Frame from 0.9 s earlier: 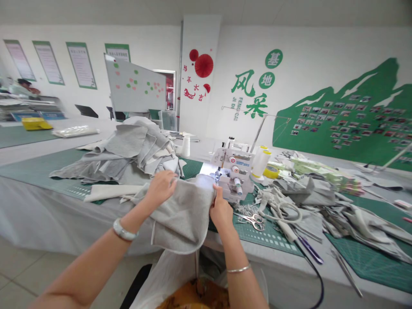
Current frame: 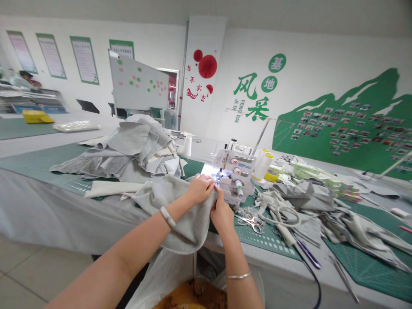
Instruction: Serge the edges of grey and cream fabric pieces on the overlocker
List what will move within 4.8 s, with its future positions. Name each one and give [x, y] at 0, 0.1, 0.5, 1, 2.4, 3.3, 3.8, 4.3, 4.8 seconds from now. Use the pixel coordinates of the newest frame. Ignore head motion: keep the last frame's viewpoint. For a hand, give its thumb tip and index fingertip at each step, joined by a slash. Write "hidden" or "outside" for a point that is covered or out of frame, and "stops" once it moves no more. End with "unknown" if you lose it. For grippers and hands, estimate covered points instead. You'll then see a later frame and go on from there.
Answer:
grey fabric piece: [179, 215] [180, 215] [180, 215] [180, 215] [180, 213] [181, 209] [180, 208] [179, 204] [179, 201]
right hand: [216, 205]/[216, 188] [216, 205]/[216, 188] [215, 205]/[216, 187] [215, 206]/[215, 188] [217, 200]/[213, 187] [213, 196]/[213, 189] stops

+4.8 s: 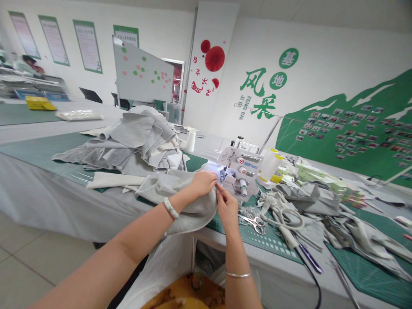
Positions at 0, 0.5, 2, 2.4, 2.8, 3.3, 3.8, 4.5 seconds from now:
grey fabric piece: [182, 197] [179, 194] [181, 189] [180, 187] [181, 185] stops

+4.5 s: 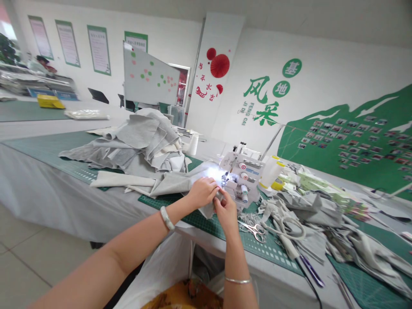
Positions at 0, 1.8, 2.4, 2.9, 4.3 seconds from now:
left hand: [218, 189]/[216, 191] [214, 188]/[219, 186] [214, 185]/[215, 186] [215, 186]/[214, 188] [209, 181]/[213, 182]
right hand: [214, 197]/[216, 188] [210, 202]/[213, 188] [209, 205]/[214, 187] [209, 206]/[214, 188] [209, 202]/[213, 184]

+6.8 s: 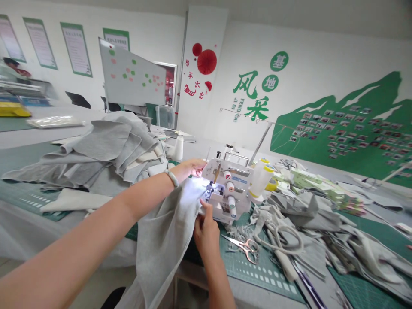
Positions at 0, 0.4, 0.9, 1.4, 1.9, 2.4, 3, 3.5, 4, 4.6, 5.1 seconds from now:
grey fabric piece: [166, 236] [165, 237] [165, 241] [165, 248] [166, 249] [165, 249] [166, 249] [165, 248] [166, 246] [168, 238] [166, 241]
left hand: [217, 162]/[214, 163] [217, 163]/[217, 167] [196, 170]/[199, 171] [199, 207]/[205, 205] [201, 211]/[208, 205] [200, 214]/[207, 208] [201, 210]/[205, 206] [201, 212]/[207, 206] [199, 205]/[203, 196] [220, 158]/[218, 160] [214, 161]/[211, 165]
right hand: [200, 217]/[200, 203] [200, 217]/[200, 203] [199, 217]/[199, 203] [198, 218]/[197, 209] [202, 220]/[200, 210] [201, 220]/[197, 218] [202, 218]/[201, 208] stops

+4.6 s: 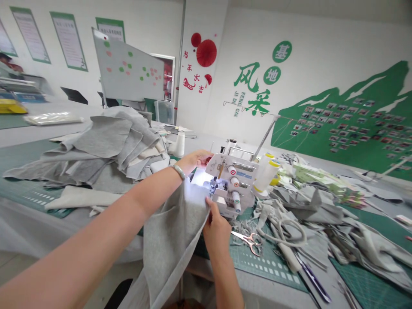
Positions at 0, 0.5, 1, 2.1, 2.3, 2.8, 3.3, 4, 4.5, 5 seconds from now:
grey fabric piece: [174, 233] [172, 237] [171, 239] [164, 258] [171, 253] [169, 257] [170, 255] [171, 254] [172, 250] [173, 246]
left hand: [224, 153]/[222, 156] [218, 157]/[215, 160] [161, 232]/[166, 218] [185, 217]/[191, 206] [207, 200]/[209, 199] [205, 201]/[207, 201] stops

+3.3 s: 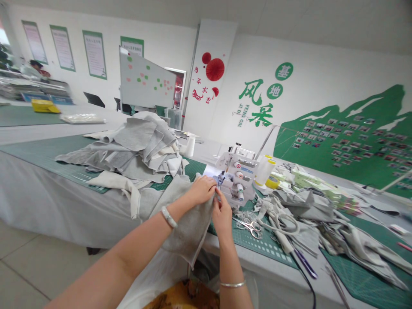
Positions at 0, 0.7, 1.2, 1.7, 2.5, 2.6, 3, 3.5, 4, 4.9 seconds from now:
grey fabric piece: [188, 225] [188, 224] [189, 222] [191, 218] [193, 217] [193, 217] [194, 216] [190, 211] [188, 207] [183, 195]

